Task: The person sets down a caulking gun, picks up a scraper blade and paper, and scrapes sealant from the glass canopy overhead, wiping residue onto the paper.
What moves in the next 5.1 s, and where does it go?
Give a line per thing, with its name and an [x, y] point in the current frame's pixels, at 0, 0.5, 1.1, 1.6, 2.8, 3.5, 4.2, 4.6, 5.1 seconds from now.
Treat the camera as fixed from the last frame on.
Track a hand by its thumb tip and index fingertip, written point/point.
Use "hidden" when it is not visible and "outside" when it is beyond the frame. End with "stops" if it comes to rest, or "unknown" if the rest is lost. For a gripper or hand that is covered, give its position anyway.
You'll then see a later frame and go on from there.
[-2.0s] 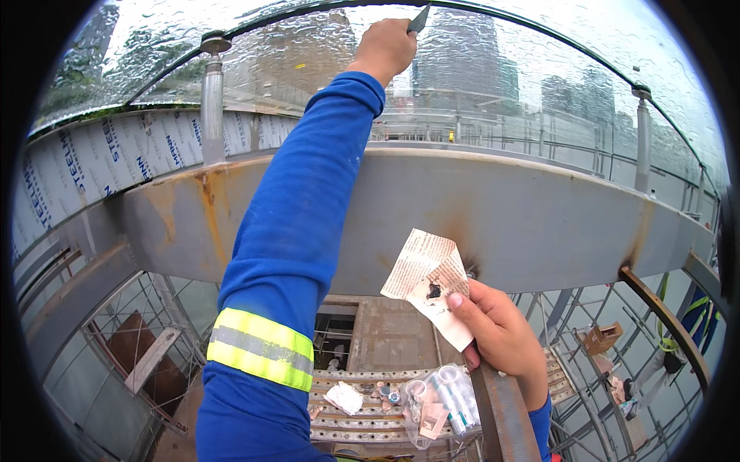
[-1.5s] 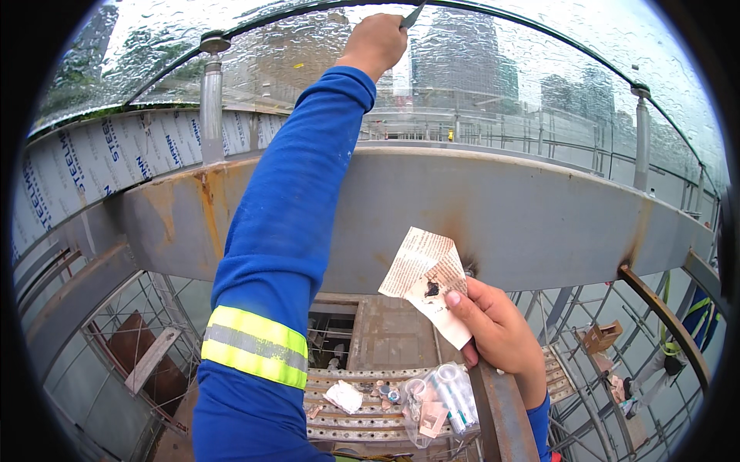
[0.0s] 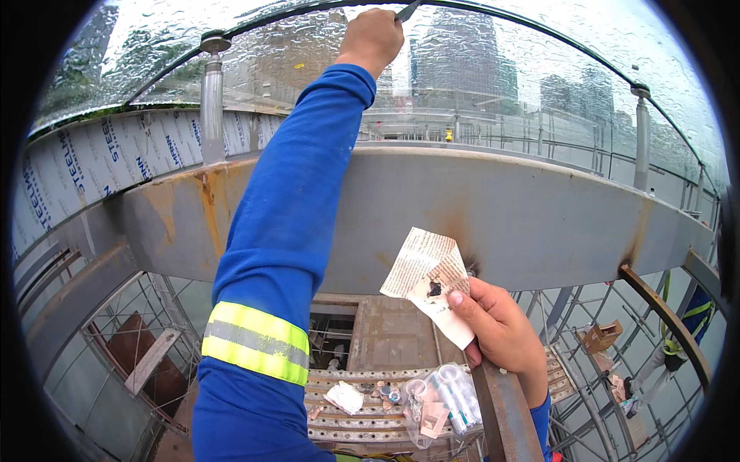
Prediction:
dark flat scraper blade: [407, 12] [398, 12] [387, 13] [371, 13] [336, 17] [310, 23] [285, 31] [275, 35] [253, 42]
left hand: [399, 20]/[391, 24] [392, 21]/[382, 25] [382, 21]/[373, 25] [367, 21]/[358, 26] [334, 27]/[324, 35] [310, 31]/[301, 41] [285, 38]/[277, 48] [275, 43]/[268, 52] [261, 56]/[251, 65]

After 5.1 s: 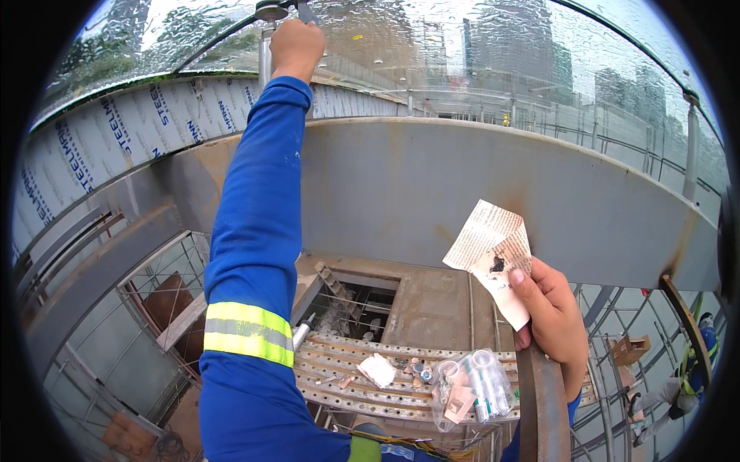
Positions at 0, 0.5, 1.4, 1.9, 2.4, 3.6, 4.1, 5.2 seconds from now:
dark flat scraper blade: [304, 10] [314, 25] hidden hidden hidden [382, 305] [391, 344] [382, 399]
sealant-stained printed paper: [493, 254] [523, 189] [518, 361] [511, 390] [422, 367] [421, 327] [419, 339] [399, 396]
right hand: [516, 270]/[497, 282] [548, 206]/[526, 207] unknown

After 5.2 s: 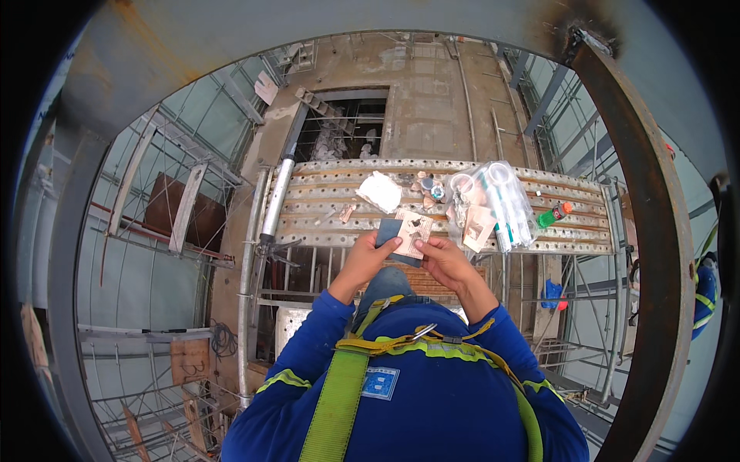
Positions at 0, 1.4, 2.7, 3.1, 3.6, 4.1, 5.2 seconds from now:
dark flat scraper blade: [392, 238] [405, 230] [406, 238] [324, 209] [322, 215] [362, 229] [367, 242]
sealant-stained printed paper: [413, 232] [421, 225] [423, 223] [483, 204] [409, 208] [396, 195] [384, 221]
left hand: [397, 240]/[401, 238] [407, 231]/[408, 236] [405, 238]/[405, 242] [323, 219]/[316, 226] [305, 227]/[324, 213] [353, 241]/[359, 227] [354, 239]/[381, 232]
right hand: [419, 242]/[409, 241] [436, 221]/[431, 221] [431, 220]/[428, 213] [492, 206]/[490, 203] [446, 226]/[440, 215] [429, 221]/[421, 204] [436, 240]/[427, 236]

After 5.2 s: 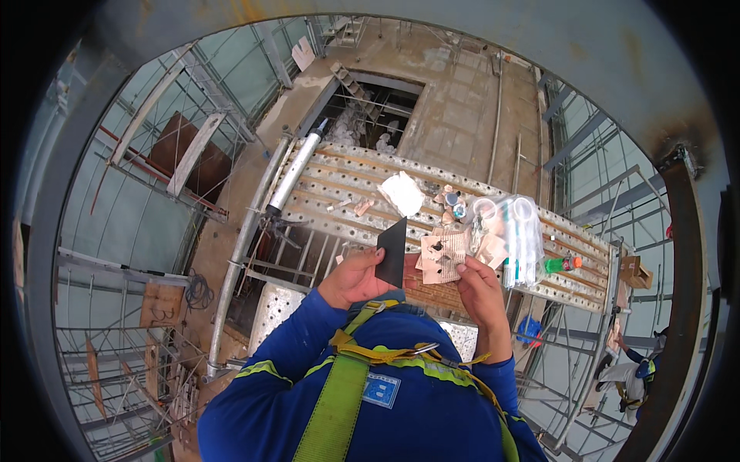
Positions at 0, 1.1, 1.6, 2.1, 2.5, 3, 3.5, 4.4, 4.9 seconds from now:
dark flat scraper blade: [392, 253] [404, 267] [331, 284] [330, 288] [337, 269] [338, 272] [358, 226] hidden hidden
sealant-stained printed paper: [443, 256] [431, 265] [433, 242] [437, 217] stops
clean printed paper with perforated edge: hidden hidden [492, 249] [492, 249] [492, 249] [487, 251] [528, 257] [676, 198] [644, 207]
left hand: [380, 246]/[408, 246] [395, 268]/[404, 268] [325, 288]/[326, 288] [322, 288]/[323, 291] [330, 274]/[331, 273] [334, 277]/[335, 275] [353, 235]/[357, 235] unknown
right hand: [460, 268]/[452, 261] [431, 269]/[426, 262] [439, 242]/[438, 244] [463, 281]/[467, 279] [476, 279]/[483, 269] [486, 263]/[490, 270] [549, 266]/[545, 271] [706, 229]/[689, 195] [674, 229]/[655, 205]

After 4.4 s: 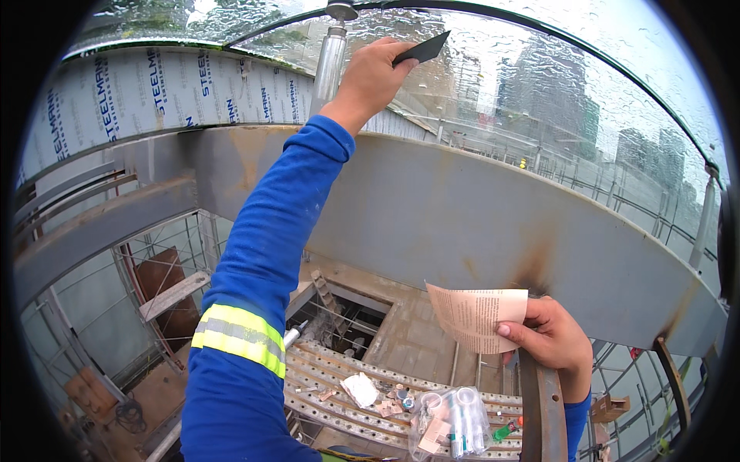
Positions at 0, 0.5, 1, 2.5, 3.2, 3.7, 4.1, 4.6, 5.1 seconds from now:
dark flat scraper blade: [423, 50] [398, 35] [420, 47] [389, 23] [392, 21] [389, 20] [387, 22] [379, 24] [373, 23]
clean printed paper with perforated edge: [476, 318] [467, 331] stops
left hand: [414, 59]/[408, 47] [396, 45]/[385, 45] [423, 58]/[414, 60] [389, 31]/[382, 34] [390, 28]/[383, 33] [387, 24]/[371, 32] [385, 25]/[369, 33] [375, 25]/[358, 31] [368, 27]/[353, 32]
right hand: [507, 319]/[497, 313] [497, 333]/[488, 329] stops

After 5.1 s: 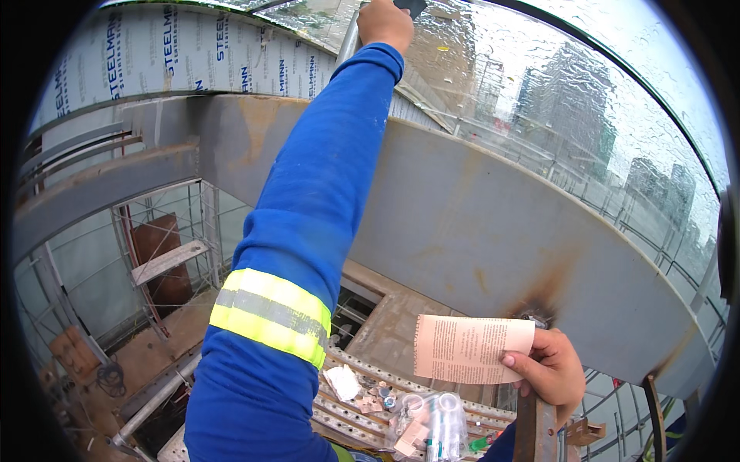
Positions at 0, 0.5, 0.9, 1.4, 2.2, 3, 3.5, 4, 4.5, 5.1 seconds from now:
dark flat scraper blade: [410, 6] hidden hidden hidden [268, 321] [375, 341] [396, 370] [404, 391] [411, 402] [401, 407]
clean printed paper with perforated edge: [473, 349] [473, 347] [474, 347] [474, 343] hidden [418, 380] [428, 390] [411, 409] [418, 419] [413, 411]
left hand: [404, 9]/[387, 12] [395, 8]/[387, 9] [391, 3]/[386, 9] [393, 4]/[381, 10] [262, 328]/[252, 315] [366, 335]/[372, 325] [393, 362]/[403, 358] [399, 388]/[406, 382] [401, 408]/[410, 402] [396, 410]/[391, 411]
right hand: [503, 357]/[496, 348] [503, 355]/[496, 346] [504, 355]/[497, 346] [502, 352]/[495, 345] [442, 461]/[442, 461] [429, 382]/[428, 371] [450, 394]/[425, 372] [412, 413]/[406, 406] [415, 417]/[411, 414] [405, 423]/[402, 418]

